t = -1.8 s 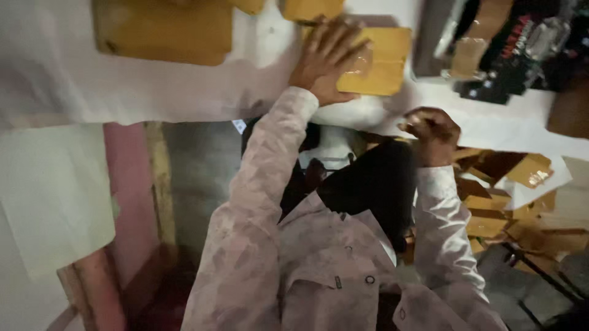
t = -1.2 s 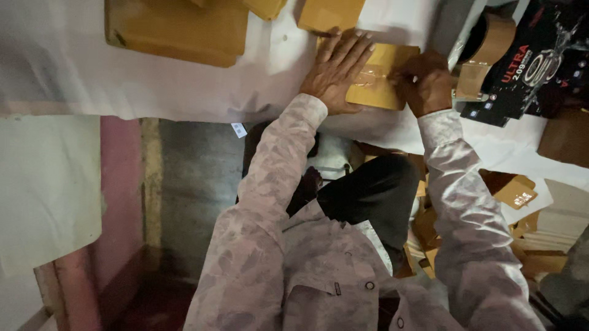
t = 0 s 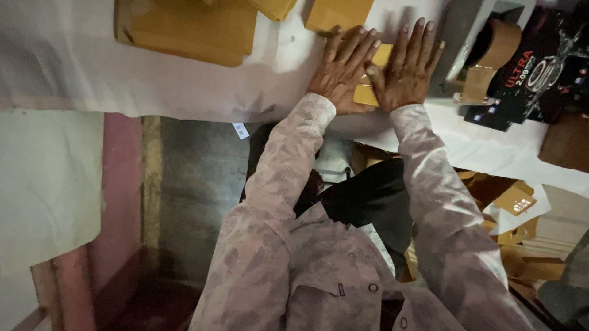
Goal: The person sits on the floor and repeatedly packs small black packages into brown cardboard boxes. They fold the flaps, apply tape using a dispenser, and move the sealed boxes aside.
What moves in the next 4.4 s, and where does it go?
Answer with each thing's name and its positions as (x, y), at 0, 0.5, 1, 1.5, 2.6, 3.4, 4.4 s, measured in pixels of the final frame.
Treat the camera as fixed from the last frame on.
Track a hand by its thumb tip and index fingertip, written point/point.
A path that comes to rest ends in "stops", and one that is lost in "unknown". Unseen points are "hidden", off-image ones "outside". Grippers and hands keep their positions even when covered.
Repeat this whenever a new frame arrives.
brown cardboard box: (375, 75) (378, 75) (378, 76) (378, 72) (387, 95) (377, 89) (392, 79)
strip of brown tape: hidden (406, 78) (409, 80) (400, 76) (403, 98) hidden hidden
left hand: (374, 112)/(378, 40) (364, 109)/(379, 38) (367, 93)/(382, 35) (375, 110)/(378, 38) (373, 101)/(347, 68) (400, 136)/(432, 88) (418, 134)/(447, 82)
right hand: (367, 62)/(409, 24) (347, 120)/(378, 76) (341, 109)/(376, 64) (377, 135)/(388, 115) (409, 123)/(428, 105) (492, 69)/(495, 69) (495, 99)/(503, 98)

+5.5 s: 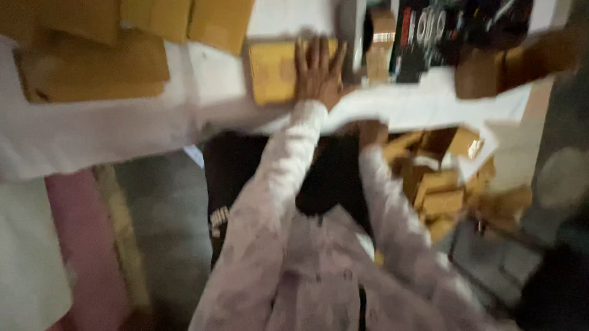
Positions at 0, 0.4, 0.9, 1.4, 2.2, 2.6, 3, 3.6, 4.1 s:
brown cardboard box: (296, 71) (269, 97) (276, 103) (285, 111) (280, 103) (285, 100) (286, 99) (298, 75) (300, 61)
strip of brown tape: hidden (321, 119) (312, 98) hidden hidden hidden hidden hidden hidden
left hand: (367, 98)/(351, 55) (299, 104)/(303, 71) (308, 137)/(288, 77) (285, 137)/(296, 87) (267, 111)/(255, 97) (263, 108)/(255, 96) (272, 104)/(261, 92) (303, 50)/(309, 18) (298, 44)/(296, 12)
right hand: (381, 101)/(394, 100) (324, 117)/(334, 114) (312, 100)/(338, 70) (303, 139)/(298, 113) (272, 117)/(290, 89) (264, 69)/(276, 51) (285, 65)/(299, 50) (304, 61)/(315, 25) (305, 34)/(331, 8)

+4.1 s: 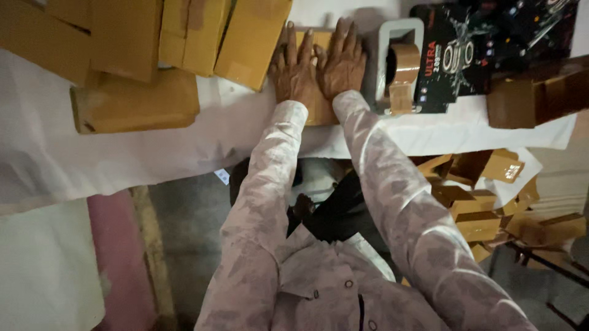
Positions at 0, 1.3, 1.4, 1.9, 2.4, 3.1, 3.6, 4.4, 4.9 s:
brown cardboard box: (316, 78) (305, 103) (308, 98) (315, 96) (305, 109) (311, 99) (310, 103) (370, 167) hidden
left hand: (313, 63)/(309, 32) (297, 86)/(291, 73) (299, 80)/(289, 73) (313, 137)/(299, 79) (308, 140)/(296, 80) (308, 126)/(301, 73) (311, 135)/(289, 73) (334, 199)/(329, 150) (301, 187)/(295, 167)
right hand: (319, 52)/(344, 25) (302, 77)/(310, 71) (311, 77)/(329, 70) (318, 108)/(337, 73) (302, 146)/(310, 79) (302, 84)/(325, 57) (318, 90)/(348, 66) (401, 184)/(401, 182) (454, 208)/(446, 209)

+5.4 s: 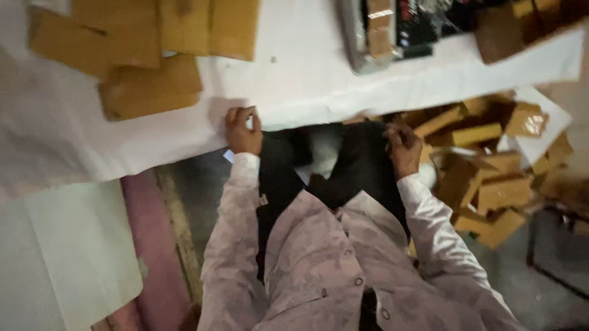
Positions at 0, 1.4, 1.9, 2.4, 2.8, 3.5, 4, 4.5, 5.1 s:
brown cardboard box: (185, 20) (171, 7) (305, 62) (282, 70) (286, 65) (287, 83) (286, 80) (283, 77) (294, 68)
black ULTRA package: (425, 14) (425, 14) (425, 14) (425, 14) (425, 14) (425, 14) (425, 14) (425, 11) (404, 23)
left hand: (255, 113)/(252, 108) (247, 76)/(238, 79) (248, 75)/(234, 50) (263, 107)/(248, 77) (263, 110)/(256, 83) (275, 75)/(274, 57) (268, 80)/(271, 69) (279, 98)/(269, 55) (280, 97)/(271, 45)
right hand: (390, 130)/(387, 128) outside (356, 71)/(350, 78) (323, 82)/(335, 56) (302, 90)/(296, 84) (308, 68)/(307, 40) (309, 53)/(309, 47) (395, 46)/(453, 24) (433, 50)/(466, 28)

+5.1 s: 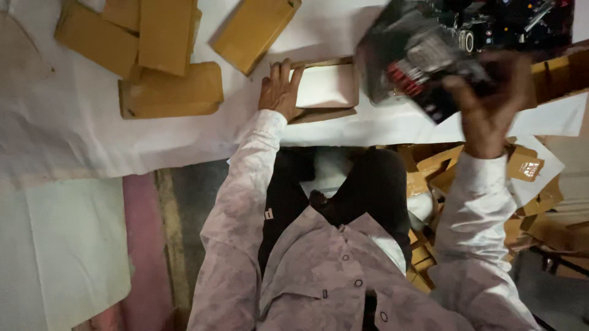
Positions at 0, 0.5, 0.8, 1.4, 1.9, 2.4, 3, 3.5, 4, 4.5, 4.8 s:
black ULTRA package: (425, 61) (324, 93) (317, 92) (309, 95) (311, 97) (315, 101) (314, 98) (311, 90) (311, 89) (312, 82) (306, 80)
left hand: (300, 114)/(299, 67) (305, 119)/(307, 70) (307, 120)/(296, 71) (300, 123)/(286, 74) (307, 109)/(305, 82) (315, 125)/(313, 100) (316, 125)/(311, 77) (305, 124)/(302, 70) (294, 85)/(304, 58) (315, 111)/(304, 60) (305, 105)/(294, 38)
right hand: (450, 87)/(481, 71) (345, 70)/(355, 59) (334, 78)/(353, 56) (329, 118)/(337, 97) (328, 126)/(354, 100) (334, 112)/(360, 91) (347, 110)/(354, 89) (351, 119)/(352, 86) (335, 92)/(336, 53) (318, 83)/(330, 56) (338, 106)/(343, 80)

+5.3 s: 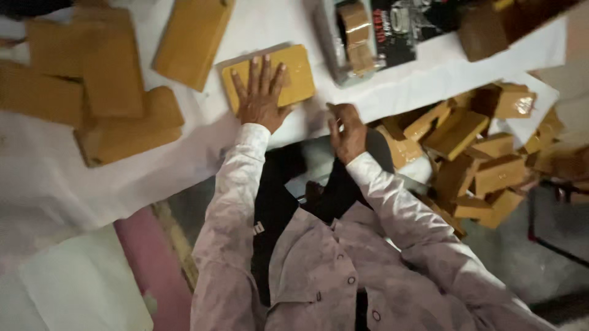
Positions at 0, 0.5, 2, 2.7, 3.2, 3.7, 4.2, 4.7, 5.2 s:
brown cardboard box: (268, 79) (281, 64) (289, 63) (292, 64) (285, 65) (289, 71) (285, 75) (286, 83) (282, 84)
strip of brown tape: (362, 59) (353, 51) (298, 68) (297, 61) hidden hidden hidden hidden hidden
left hand: (295, 106)/(281, 59) (344, 78)/(291, 31) (296, 94)/(248, 45) (298, 92)/(251, 50) (291, 90)/(250, 48) (292, 105)/(260, 61) (280, 111)/(257, 90) (296, 125)/(269, 101) (280, 115)/(259, 96)
right hand: (330, 110)/(331, 99) (349, 49)/(360, 54) (303, 66)/(313, 46) (301, 58)/(335, 45) (273, 93)/(280, 53) (261, 58)/(271, 24) (255, 71)/(271, 32) (261, 58)/(280, 20) (269, 107)/(266, 75)

